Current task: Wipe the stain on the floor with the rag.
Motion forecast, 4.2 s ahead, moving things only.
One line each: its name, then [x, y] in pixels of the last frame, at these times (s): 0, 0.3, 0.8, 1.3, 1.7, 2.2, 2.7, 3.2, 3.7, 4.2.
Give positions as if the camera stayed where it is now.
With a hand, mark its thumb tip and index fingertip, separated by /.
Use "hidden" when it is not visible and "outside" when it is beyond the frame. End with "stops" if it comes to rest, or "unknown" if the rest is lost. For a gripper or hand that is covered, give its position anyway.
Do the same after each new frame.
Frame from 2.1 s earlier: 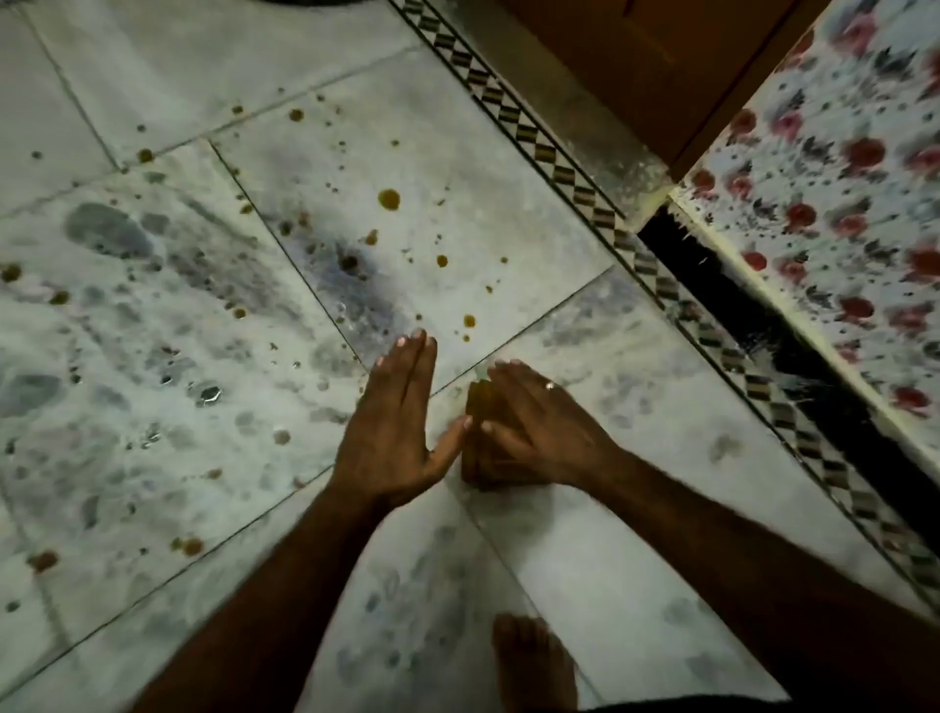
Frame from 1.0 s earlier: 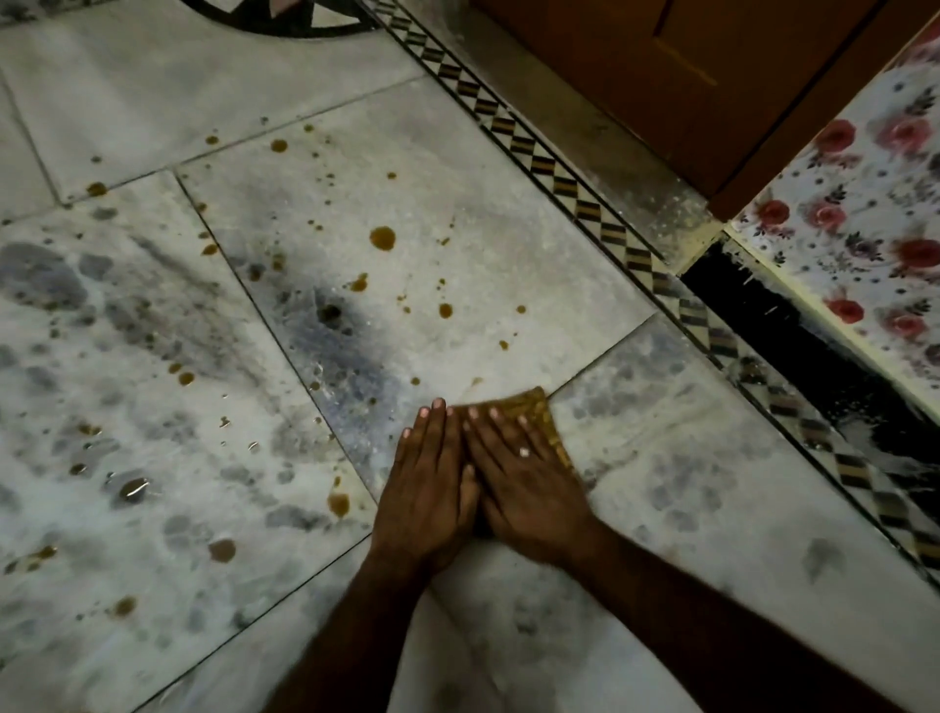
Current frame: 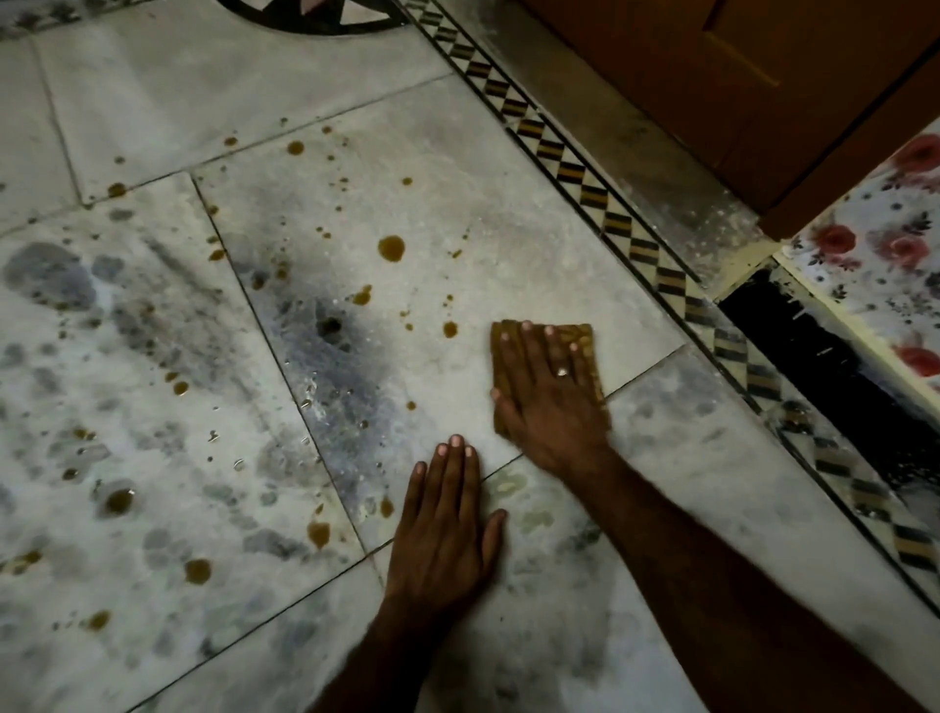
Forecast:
yellow-brown patterned rag: [548, 378] [581, 384] [527, 364] [472, 439] [409, 540] [364, 531] [308, 562] [262, 548] [177, 631] [124, 656]
left hand: [493, 507]/[465, 451] [494, 535]/[463, 474] [461, 617]/[431, 547] [367, 636]/[320, 577] [309, 655]/[251, 608] [263, 678]/[204, 636] [211, 672]/[159, 633] outside/[107, 697] outside outside
right hand: [505, 387]/[517, 334] [548, 389]/[563, 335] [493, 368]/[507, 316] [444, 464]/[438, 400] [388, 584]/[359, 519] [347, 581]/[315, 513] [298, 609]/[252, 556] [247, 598]/[212, 538] [175, 678]/[118, 637] [121, 705]/[56, 669]

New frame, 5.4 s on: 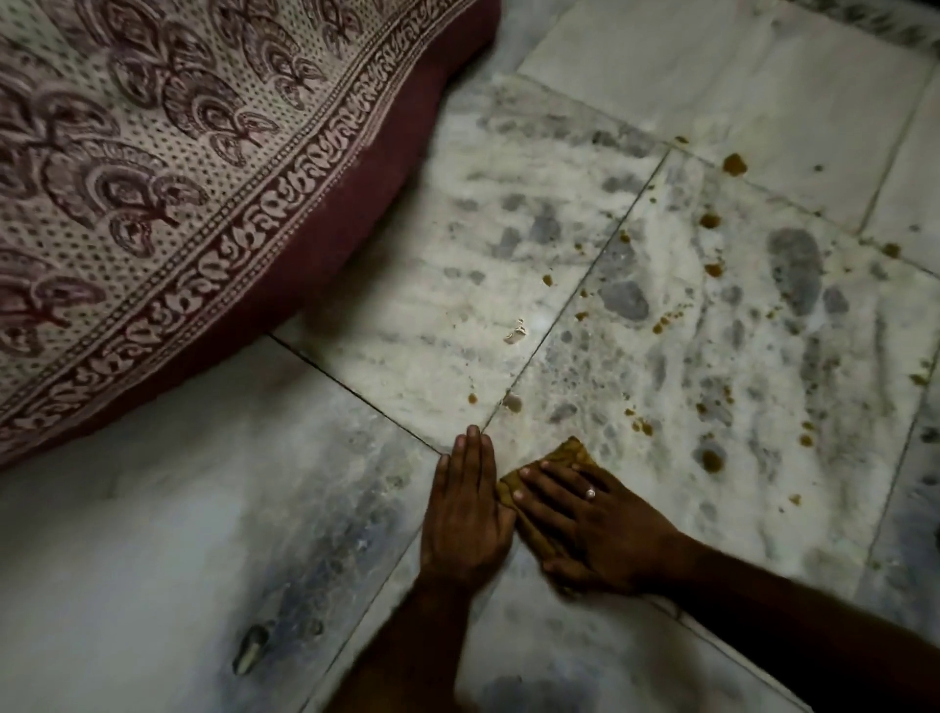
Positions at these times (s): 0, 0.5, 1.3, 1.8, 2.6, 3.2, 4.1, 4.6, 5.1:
yellow-brown patterned rag: [570, 512] [549, 416] [565, 394] [539, 360] [523, 356] [577, 356] [546, 296] [533, 286] [563, 319]
left hand: [502, 507]/[479, 444] [470, 454]/[441, 408] [446, 414]/[420, 371] [454, 410]/[431, 363] [471, 387]/[448, 352] [505, 341]/[483, 305] [507, 342]/[488, 312] [505, 334]/[483, 305] [508, 337]/[489, 304]
right hand: [545, 550]/[526, 482] [512, 424]/[525, 369] [540, 408]/[533, 355] [518, 371]/[505, 322] [494, 375]/[485, 325] [557, 373]/[541, 329] [525, 315]/[513, 272] [507, 304]/[495, 261] [535, 333]/[526, 287]

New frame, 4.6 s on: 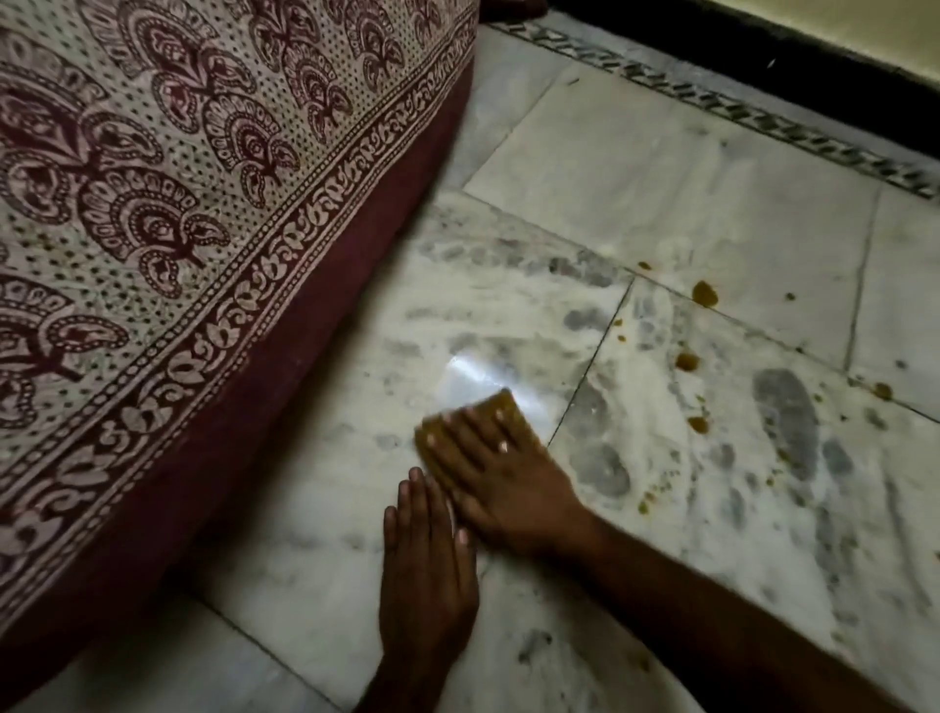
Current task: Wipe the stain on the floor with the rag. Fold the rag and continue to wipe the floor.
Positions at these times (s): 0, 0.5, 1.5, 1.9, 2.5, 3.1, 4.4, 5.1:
yellow-brown patterned rag: [489, 460] [528, 507] outside [661, 706] outside outside outside outside
left hand: [455, 532]/[427, 485] [460, 536]/[435, 485] [514, 648]/[502, 578] [558, 633]/[534, 561] [589, 657]/[568, 578] [658, 702]/[639, 616] outside/[737, 690] outside
right hand: [458, 484]/[441, 428] [494, 525]/[479, 465] outside/[582, 679] outside/[619, 637] outside outside outside outside

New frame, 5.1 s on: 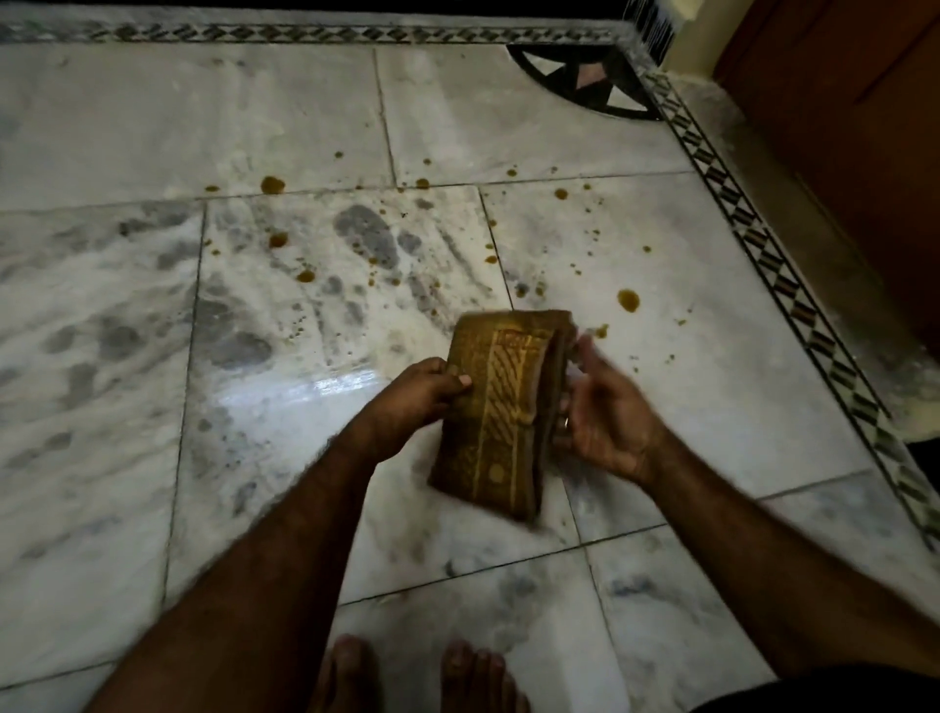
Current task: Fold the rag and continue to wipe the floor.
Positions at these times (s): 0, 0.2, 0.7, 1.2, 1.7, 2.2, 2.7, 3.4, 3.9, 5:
yellow-brown patterned rag: [502, 412] [489, 427] [503, 409] [491, 413] [541, 361] [581, 350] [607, 348] [640, 403] [688, 393] [601, 378]
left hand: [472, 381]/[466, 381] [467, 406]/[472, 378] [473, 408]/[478, 373] [461, 363]/[454, 359] [459, 388]/[459, 356] [472, 380]/[456, 346] [526, 360]/[519, 328] [542, 358]/[540, 323] stops
right hand: [567, 343]/[521, 368] [522, 416]/[511, 383] [536, 422]/[535, 401] [501, 359]/[517, 346] [506, 356]/[522, 319] [546, 343]/[562, 311] [572, 342]/[588, 308] [606, 407]/[612, 364] [659, 383]/[688, 358] [575, 392]/[579, 345]

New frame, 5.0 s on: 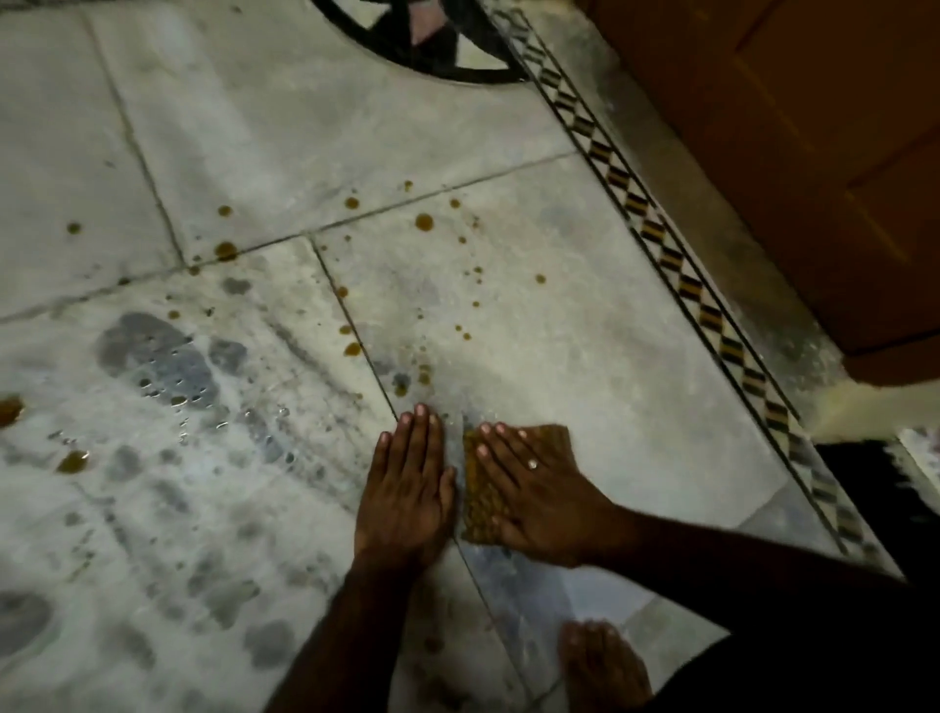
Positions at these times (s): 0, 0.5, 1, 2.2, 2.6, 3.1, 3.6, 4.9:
yellow-brown patterned rag: [519, 482] [522, 347] [532, 374] [492, 287] [510, 243] [476, 304] [423, 325] [293, 513]
left hand: [445, 470]/[428, 421] [444, 446]/[397, 412] [430, 440]/[395, 402] [458, 389]/[426, 353] [455, 388]/[421, 353] [417, 385]/[378, 352] [355, 462]/[308, 433] [204, 596]/[130, 591]
right hand: [492, 508]/[487, 441] [488, 349]/[500, 297] [504, 390]/[498, 342] [459, 283]/[469, 241] [481, 232]/[496, 199] [440, 307]/[445, 261] [387, 338]/[381, 286] [270, 565]/[216, 524]

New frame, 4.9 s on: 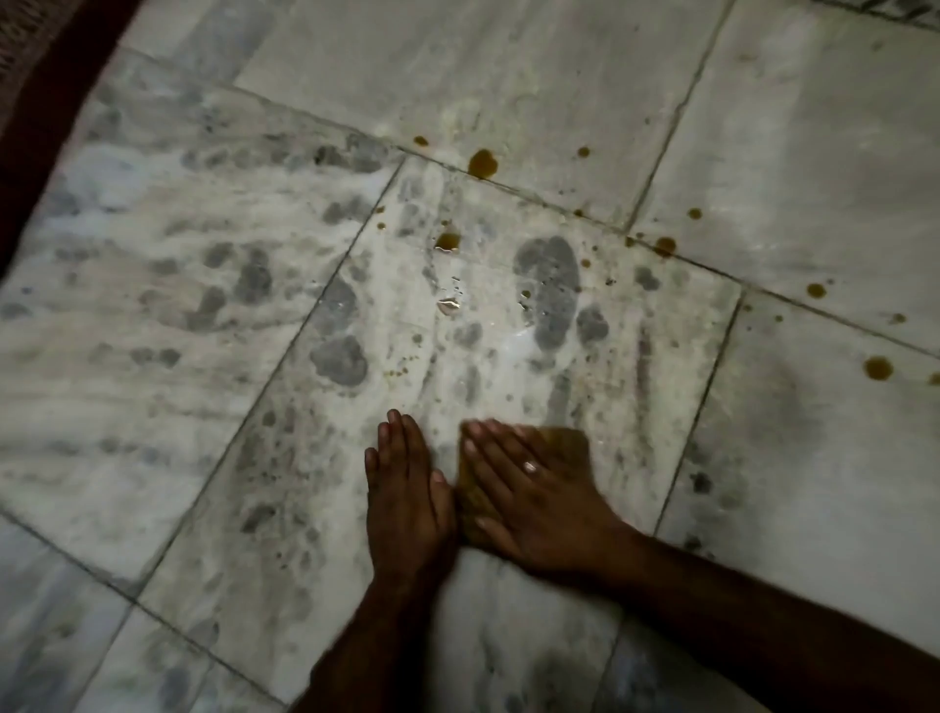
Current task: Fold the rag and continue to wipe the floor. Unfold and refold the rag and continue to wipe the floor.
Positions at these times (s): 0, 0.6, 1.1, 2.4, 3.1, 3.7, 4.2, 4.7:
yellow-brown patterned rag: [526, 485] [469, 389] [485, 490] [636, 495] [478, 330] [468, 267] [472, 349] [475, 306]
left hand: [433, 471]/[405, 418] [378, 436]/[351, 391] [379, 401]/[378, 349] [540, 410]/[476, 386] [484, 253]/[457, 40] [279, 11]/[367, 49] [380, 317]/[384, 271] [353, 307]/[362, 232]
right hand: [480, 500]/[479, 434] [427, 396]/[432, 336] [463, 536]/[431, 469] [658, 344]/[646, 332] [589, 233]/[563, 114] outside [621, 333]/[621, 281] [618, 362]/[615, 289]

